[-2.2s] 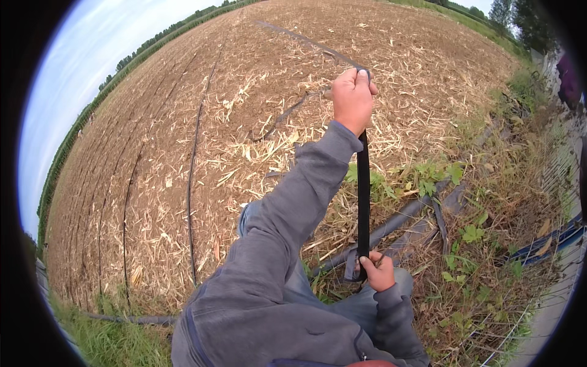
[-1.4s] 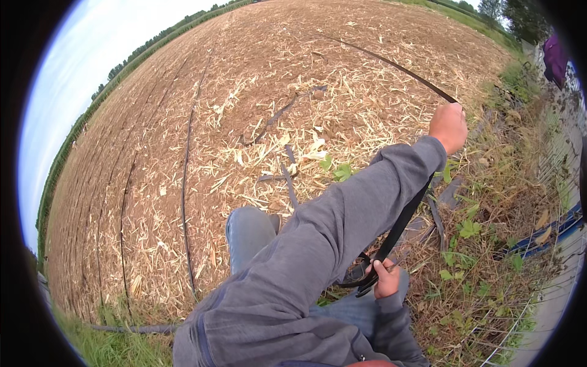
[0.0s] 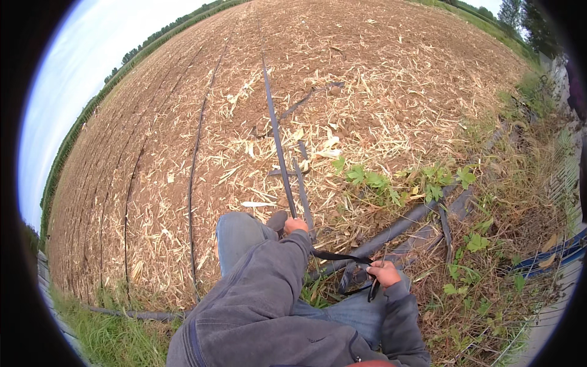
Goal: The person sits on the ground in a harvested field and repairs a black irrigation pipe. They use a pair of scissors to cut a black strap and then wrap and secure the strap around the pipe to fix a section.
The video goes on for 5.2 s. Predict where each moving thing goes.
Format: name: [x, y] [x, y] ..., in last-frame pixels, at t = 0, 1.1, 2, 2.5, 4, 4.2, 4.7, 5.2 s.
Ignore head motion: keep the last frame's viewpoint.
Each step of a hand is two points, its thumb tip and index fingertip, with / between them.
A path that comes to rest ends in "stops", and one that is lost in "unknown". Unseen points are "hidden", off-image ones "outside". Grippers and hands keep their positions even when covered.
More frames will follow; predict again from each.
long flat black irrigation tape: [290, 200] [325, 191] [320, 193] [322, 195] [327, 211] stops
left hand: [298, 217]/[297, 219] [336, 212]/[338, 212] outside outside [336, 233]/[338, 235] [333, 234]/[336, 236] [330, 226]/[334, 230] [331, 232]/[334, 238]
right hand: [368, 269]/[368, 270] [353, 266]/[356, 265] [342, 268]/[347, 267] [342, 262]/[346, 261] [342, 266]/[346, 266] [339, 267]/[344, 268] [337, 261]/[339, 261] [337, 266]/[343, 268]

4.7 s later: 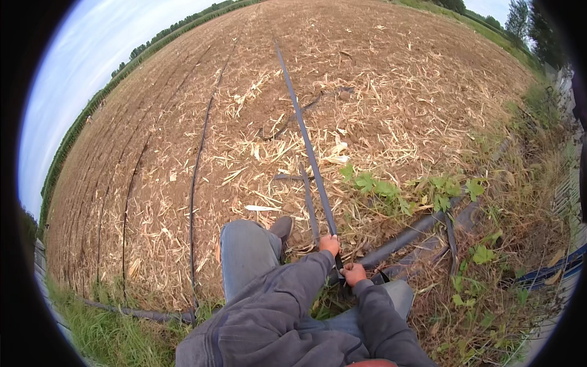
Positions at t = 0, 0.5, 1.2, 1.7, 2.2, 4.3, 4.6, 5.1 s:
long flat black irrigation tape: [328, 216] [329, 219] [327, 221] [329, 222] [326, 224] [395, 235] [391, 230] [393, 228]
left hand: [336, 234]/[339, 238] [336, 240]/[338, 247] [335, 241]/[337, 248] [337, 244]/[339, 249] [332, 241]/[335, 244] [327, 256]/[334, 252] [321, 228]/[324, 222] [366, 232]/[370, 211]
right hand: [341, 270]/[342, 271] [341, 276]/[347, 277] [339, 278]/[344, 279] [340, 279]/[346, 279] [337, 277]/[342, 276] [398, 253]/[399, 253] [401, 251]/[402, 252] [402, 249]/[403, 250]

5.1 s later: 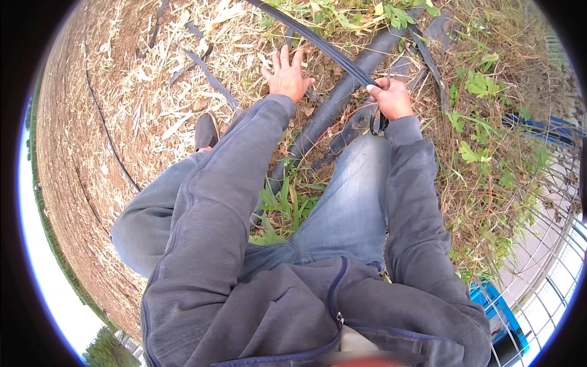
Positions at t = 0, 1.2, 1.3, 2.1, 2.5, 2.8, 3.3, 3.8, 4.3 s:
long flat black irrigation tape: [344, 62] [300, 70] [298, 58] [297, 59] [284, 58] [281, 53] [283, 51] [291, 59] [324, 65]
black-handled scissors: [379, 117] [352, 133] [354, 125] [359, 130] [358, 139] [366, 138] [365, 146] [376, 144] [386, 140]
left hand: [308, 79]/[301, 51] [259, 79]/[273, 62] [263, 95]/[276, 80] [261, 106]/[255, 92] [294, 67]/[292, 74] [301, 59]/[303, 64] [303, 62]/[303, 63] [307, 66]/[304, 67] [309, 48]/[319, 43]
right hand: [369, 88]/[371, 89] [335, 103]/[337, 100] [335, 114]/[337, 105] [345, 107]/[352, 106] [338, 117]/[344, 116] [348, 112]/[352, 113] [345, 117]/[351, 114] [363, 125]/[366, 117] [382, 113]/[385, 108]

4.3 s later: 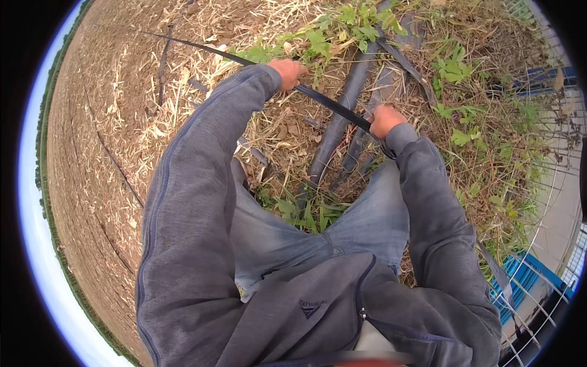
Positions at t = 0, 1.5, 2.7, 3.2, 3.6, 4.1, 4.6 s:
long flat black irrigation tape: [316, 96] [293, 107] [316, 120] [313, 123] stops
black-handled scissors: [386, 147] [344, 170] [319, 149] [303, 148] [300, 151] [303, 150] [304, 143]
left hand: [300, 85]/[307, 78] [287, 109]/[286, 105] [307, 115]/[305, 117] stops
right hand: [376, 124]/[378, 119] [369, 154]/[383, 150] [325, 147]/[316, 143] [303, 151]/[303, 141] [302, 144]/[297, 146] [299, 137]/[302, 143] [299, 131]/[302, 136]

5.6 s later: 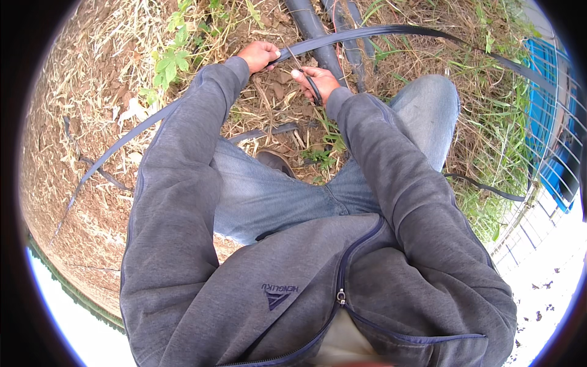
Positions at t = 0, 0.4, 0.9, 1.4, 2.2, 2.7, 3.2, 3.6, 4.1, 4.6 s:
long flat black irrigation tape: [283, 54] [277, 51] [253, 35] [243, 43] [231, 65] [229, 57] [234, 59] [236, 51] [244, 46] [234, 55]
black-handled scissors: [305, 77] [314, 69] [323, 40] [293, 48] [269, 61] [264, 41] [267, 48] [273, 40] [278, 40] [270, 60]
left hand: [280, 53]/[280, 58] [283, 44]/[282, 49] [255, 27]/[261, 38] [247, 29]/[255, 40] [233, 51]/[238, 54] [228, 54]/[231, 42] [236, 57]/[234, 58] [244, 59]/[238, 40] [247, 52]/[246, 37] [231, 45]/[237, 41]
right hand: [292, 73]/[293, 75] [297, 71]/[304, 58] [329, 62]/[329, 33] [305, 71]/[299, 41] [265, 85]/[257, 59] [238, 58]/[240, 53] [245, 57]/[249, 53] [250, 50]/[256, 49] [254, 49]/[264, 52] [255, 39]/[249, 51]

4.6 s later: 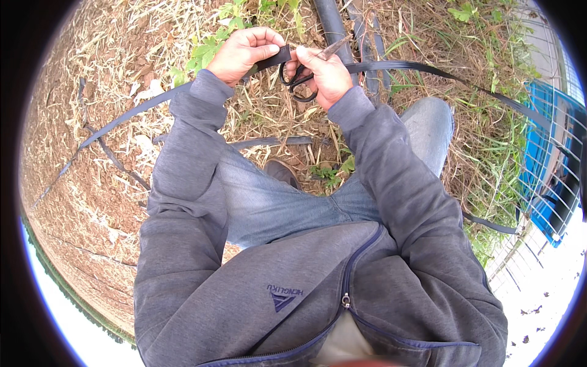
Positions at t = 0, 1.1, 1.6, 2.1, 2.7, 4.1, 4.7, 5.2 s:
left hand: [277, 47]/[283, 45] [279, 51]/[284, 49] [279, 53]/[284, 50] [280, 52]/[284, 51] [280, 51]/[285, 49] [282, 59]/[287, 57] [281, 56]/[287, 53] [281, 54]/[286, 51]
right hand: [301, 48]/[291, 57] [295, 54]/[289, 59] [295, 54]/[289, 61] [295, 55]/[288, 60] [293, 58]/[291, 59] [298, 61]/[289, 69] [298, 60]/[289, 66] [298, 60]/[286, 62]

